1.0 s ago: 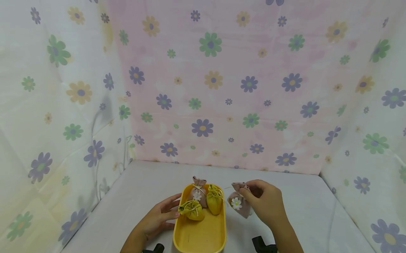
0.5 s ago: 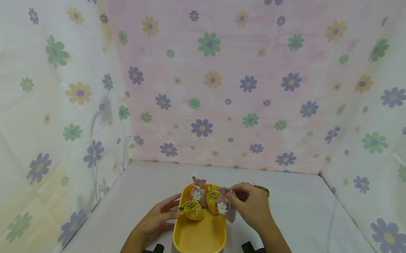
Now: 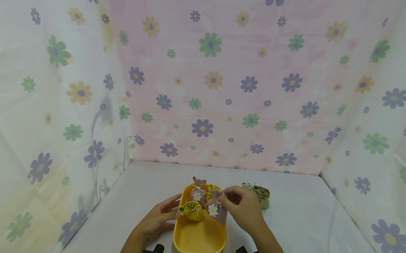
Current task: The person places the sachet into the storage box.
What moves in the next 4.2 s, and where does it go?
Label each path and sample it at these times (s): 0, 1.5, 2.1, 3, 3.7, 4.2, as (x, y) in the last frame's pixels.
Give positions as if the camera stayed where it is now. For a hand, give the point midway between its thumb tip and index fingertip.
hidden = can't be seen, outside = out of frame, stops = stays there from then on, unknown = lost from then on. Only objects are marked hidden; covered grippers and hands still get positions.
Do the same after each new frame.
pink sachet with white flower: (216, 209) (213, 218) stops
pale mint-white sachet: (248, 188) (248, 188) (248, 188) (247, 198) (246, 201) (245, 202)
right hand: (216, 196) (212, 203) (234, 188) (242, 189) stops

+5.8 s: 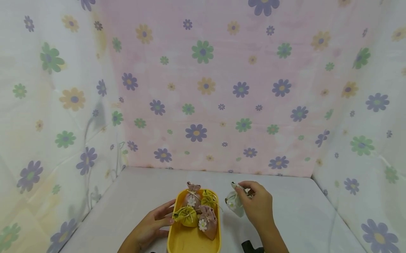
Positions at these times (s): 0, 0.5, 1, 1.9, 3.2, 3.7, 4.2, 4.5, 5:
pale mint-white sachet: (235, 202) (230, 204) (224, 207) (203, 224) (183, 239) stops
right hand: (233, 186) (228, 187) (221, 191) (196, 209) (178, 228) (183, 223) (202, 206) (216, 197) (231, 191)

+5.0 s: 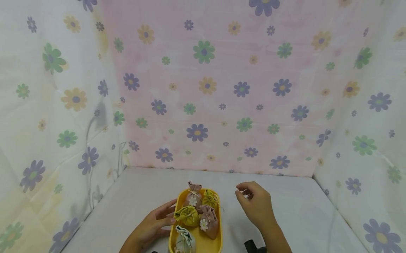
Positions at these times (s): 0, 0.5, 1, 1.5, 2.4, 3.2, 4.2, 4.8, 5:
olive green sachet: (254, 201) (254, 201) (254, 201) (254, 201) (253, 204) (252, 202) (251, 203) (248, 204) (243, 206)
right hand: (232, 190) (243, 189) (249, 190) (250, 194) (251, 192) (250, 189) (248, 187) (245, 188) (243, 189)

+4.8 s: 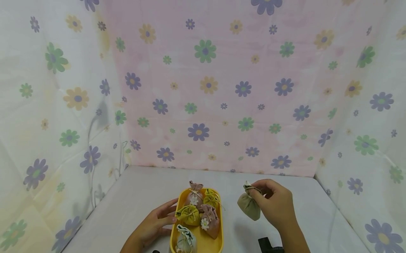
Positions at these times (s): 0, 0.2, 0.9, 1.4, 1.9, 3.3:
olive green sachet: (249, 204) (244, 206) (234, 212) (225, 218) (211, 226) (207, 237)
right hand: (247, 188) (244, 189) (232, 196) (222, 202) (208, 211) (204, 222)

